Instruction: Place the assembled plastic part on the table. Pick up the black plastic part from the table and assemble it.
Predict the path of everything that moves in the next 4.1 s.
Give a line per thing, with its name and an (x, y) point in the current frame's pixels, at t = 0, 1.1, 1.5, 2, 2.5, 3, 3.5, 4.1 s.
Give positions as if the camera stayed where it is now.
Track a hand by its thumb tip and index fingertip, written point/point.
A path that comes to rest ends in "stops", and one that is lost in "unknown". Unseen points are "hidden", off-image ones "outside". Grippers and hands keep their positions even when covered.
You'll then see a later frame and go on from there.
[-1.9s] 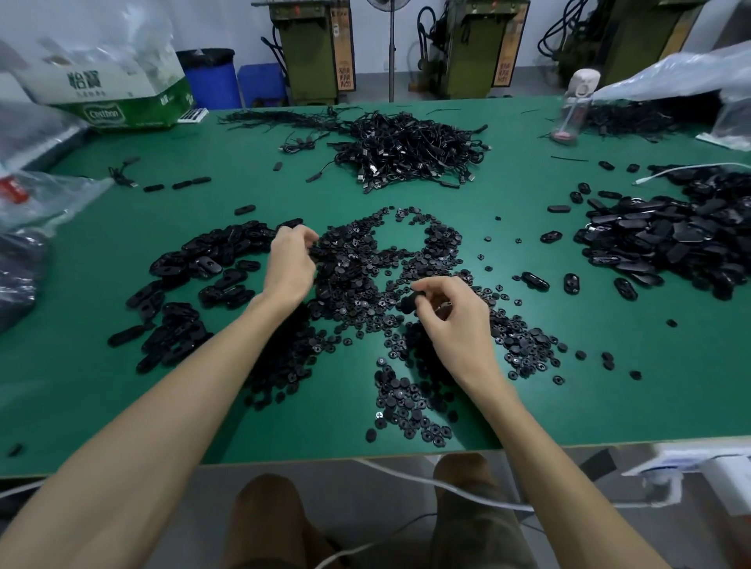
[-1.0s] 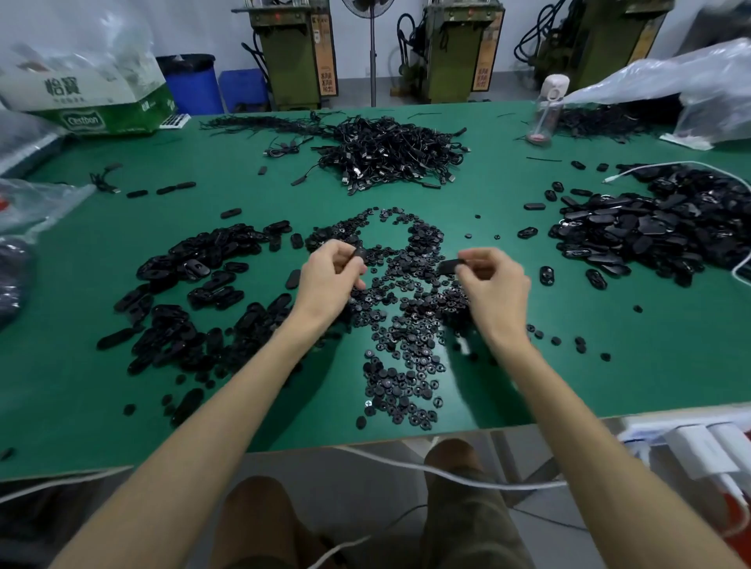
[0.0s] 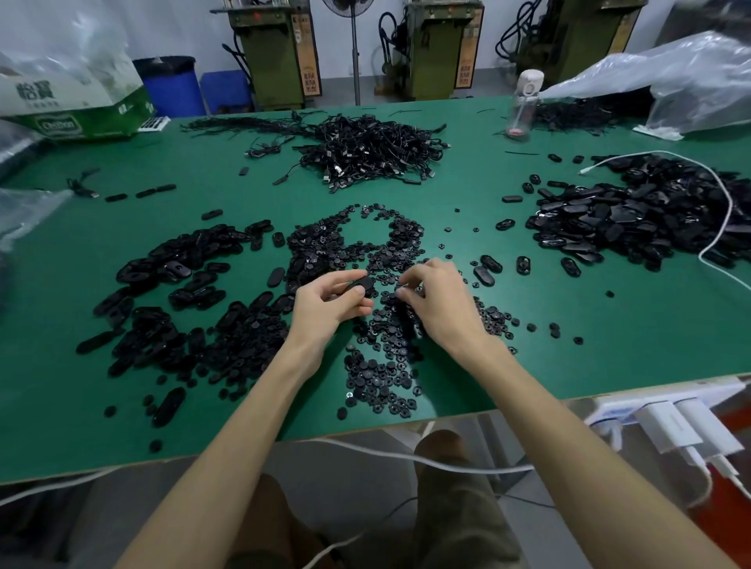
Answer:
small round black button: hidden hidden (386, 271) (385, 276) (378, 285) (378, 281) hidden hidden
left hand: (361, 291)/(363, 275) (365, 297)/(370, 280) (363, 298)/(366, 277) (363, 294)/(364, 278) (364, 299)/(367, 283) (361, 297)/(366, 281) (364, 294)/(369, 272) (346, 280)/(348, 285)
right hand: (398, 286)/(403, 279) (402, 283)/(398, 281) (394, 271)/(391, 268) (392, 281)/(388, 274) (386, 285)/(383, 280) (385, 282)/(383, 281) (380, 289)/(378, 286) (382, 285)/(382, 280)

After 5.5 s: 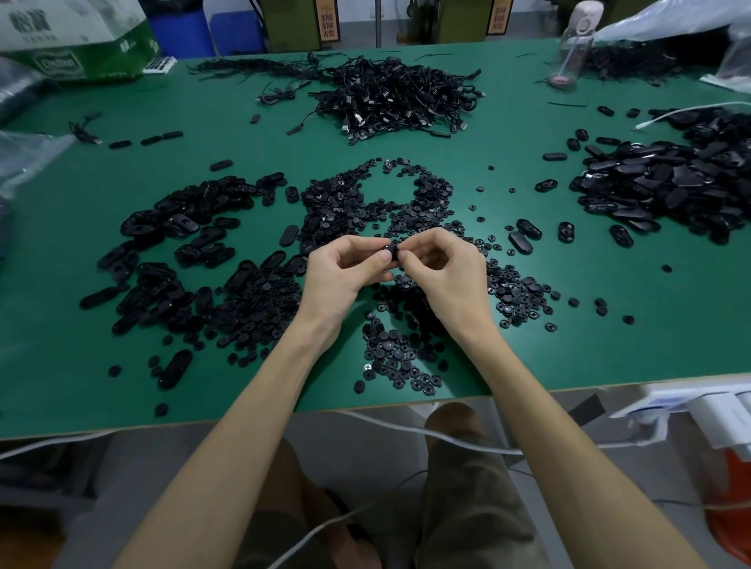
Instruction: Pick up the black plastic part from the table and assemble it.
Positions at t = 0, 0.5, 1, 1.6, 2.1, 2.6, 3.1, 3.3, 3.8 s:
black oval plastic shell: (391, 250) (387, 251) (392, 248) (400, 244) (400, 205) (387, 141) (379, 169) (360, 168) (390, 216)
left hand: (386, 258)/(384, 248) (383, 261)/(380, 249) (385, 256)/(381, 247) (391, 253)/(392, 243) (396, 213)/(396, 202) (386, 151)/(394, 142) (376, 183)/(376, 171) (360, 182)/(359, 171) (386, 226)/(389, 215)
right hand: (404, 255)/(402, 252) (393, 259)/(391, 257) (402, 252)/(399, 240) (406, 253)/(403, 243) (409, 249)/(410, 233) (356, 261)/(344, 252) (349, 283)/(339, 280) (380, 252)/(373, 238) (408, 225)/(405, 218)

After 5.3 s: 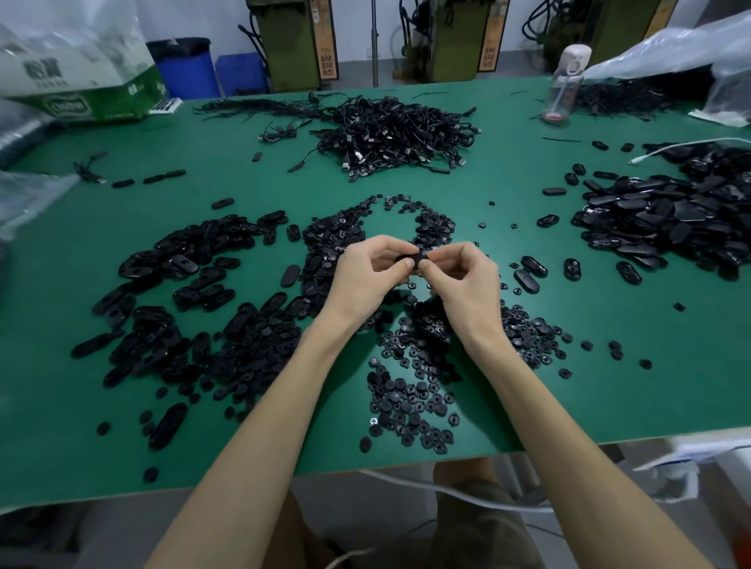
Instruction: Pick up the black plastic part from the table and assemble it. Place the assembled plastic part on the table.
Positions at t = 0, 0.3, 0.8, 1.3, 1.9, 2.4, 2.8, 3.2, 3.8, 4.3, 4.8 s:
black oval plastic shell: (413, 257) (467, 252) (509, 272) (514, 276) stops
black oval plastic shell: hidden hidden hidden hidden hidden (324, 263) (397, 259) (409, 257) (404, 260) (417, 262) (424, 261)
small round black button: hidden hidden hidden hidden hidden hidden (421, 290) (424, 278) (426, 277) (435, 272) hidden
left hand: (406, 263)/(411, 254) (322, 243)/(332, 237) (287, 260)/(288, 256) (218, 284)/(215, 277) (235, 237)/(234, 248) (310, 253)/(320, 255) (392, 264)/(394, 255) (403, 261)/(403, 251) (399, 268)/(401, 250) (410, 273)/(413, 255) (414, 271)/(416, 256)
right hand: (424, 261)/(430, 257) (480, 248)/(479, 239) (517, 270)/(526, 266) (408, 300)/(422, 272) (404, 306)/(411, 304) (417, 295)/(419, 294) (423, 292)/(424, 289) (428, 280)/(428, 280) (431, 287)/(429, 273) (438, 279)/(440, 268) (439, 277)/(440, 271)

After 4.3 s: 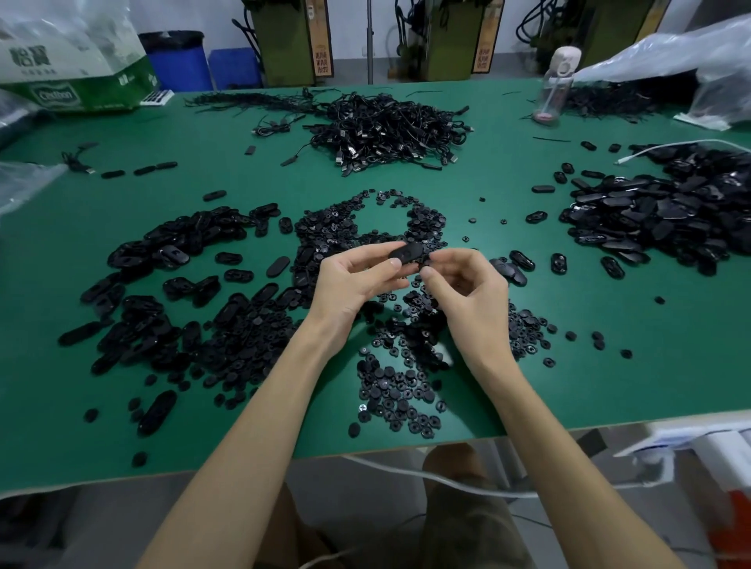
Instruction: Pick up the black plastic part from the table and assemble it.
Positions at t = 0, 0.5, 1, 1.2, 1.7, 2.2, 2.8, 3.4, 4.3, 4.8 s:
black oval plastic shell: (407, 253) (414, 252) (415, 262) (415, 263) (414, 268) (414, 270) (409, 269) (412, 275) (410, 279) (389, 281)
left hand: (400, 264)/(403, 247) (404, 262)/(406, 247) (407, 269)/(410, 257) (409, 273)/(412, 257) (411, 278)/(415, 264) (409, 279)/(412, 267) (400, 276)/(398, 267) (403, 285)/(404, 276) (405, 283)/(405, 272) (385, 281)/(387, 275)
right hand: (428, 270)/(429, 259) (428, 268)/(430, 262) (430, 268)/(432, 263) (428, 271)/(428, 266) (423, 276)/(423, 268) (418, 276)/(425, 271) (425, 276)/(409, 259) (417, 281)/(419, 273) (423, 284)/(413, 276) (404, 284)/(391, 279)

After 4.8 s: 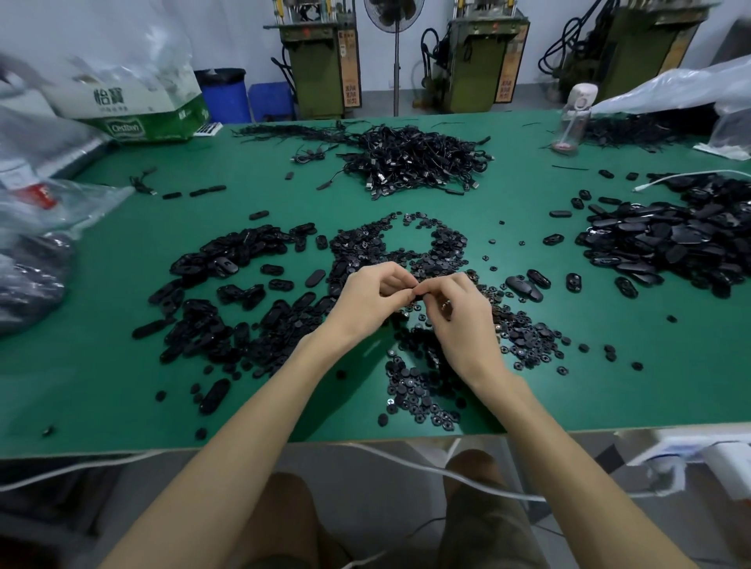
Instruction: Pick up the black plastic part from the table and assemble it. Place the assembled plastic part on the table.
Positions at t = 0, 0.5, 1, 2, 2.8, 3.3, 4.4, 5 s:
black oval plastic shell: (415, 292) (466, 288) (512, 285) stops
left hand: (412, 292)/(413, 287) (261, 287)/(253, 284) (282, 266)/(279, 267) (401, 286)/(402, 267) (404, 292)/(398, 264) (404, 289)/(396, 263) (390, 285)/(396, 264) (395, 287)/(402, 266)
right hand: (429, 295)/(418, 291) (532, 267)/(523, 263) (516, 281)/(513, 275) (412, 277)/(408, 283) (422, 275)/(420, 265) (418, 277)/(415, 274) (416, 277)/(415, 274) (413, 283)/(411, 280)

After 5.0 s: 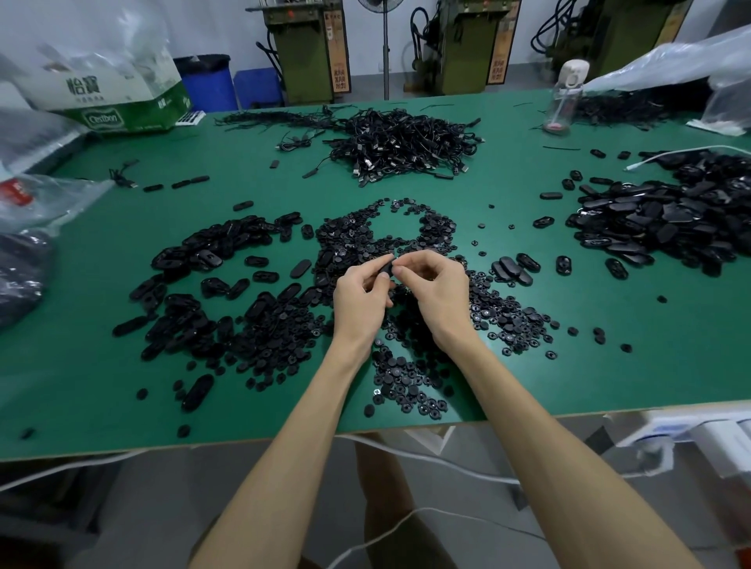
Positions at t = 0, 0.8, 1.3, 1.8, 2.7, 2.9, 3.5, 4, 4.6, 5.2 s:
black oval plastic shell: (386, 269) (388, 271) (388, 267) (382, 271) (389, 266) (388, 266) (401, 253) (501, 256) (497, 254) (503, 254)
black oval plastic shell: (265, 277) (265, 277) (265, 277) (265, 277) (265, 277) (265, 277) (265, 277) (267, 277) (270, 258) (393, 289)
left hand: (381, 275)/(388, 253) (379, 272)/(386, 263) (386, 273)/(387, 264) (384, 279)/(386, 269) (386, 272)/(386, 261) (386, 274)/(388, 258) (358, 254)/(368, 238) (259, 274)/(264, 265) (268, 256)/(264, 257) (391, 277)/(387, 269)
right hand: (399, 271)/(397, 267) (401, 269)/(382, 256) (401, 266)/(392, 258) (391, 273)/(387, 263) (396, 268)/(389, 252) (397, 269)/(388, 253) (416, 252)/(413, 242) (516, 244)/(515, 240) (494, 260)/(498, 246) (404, 289)/(410, 286)

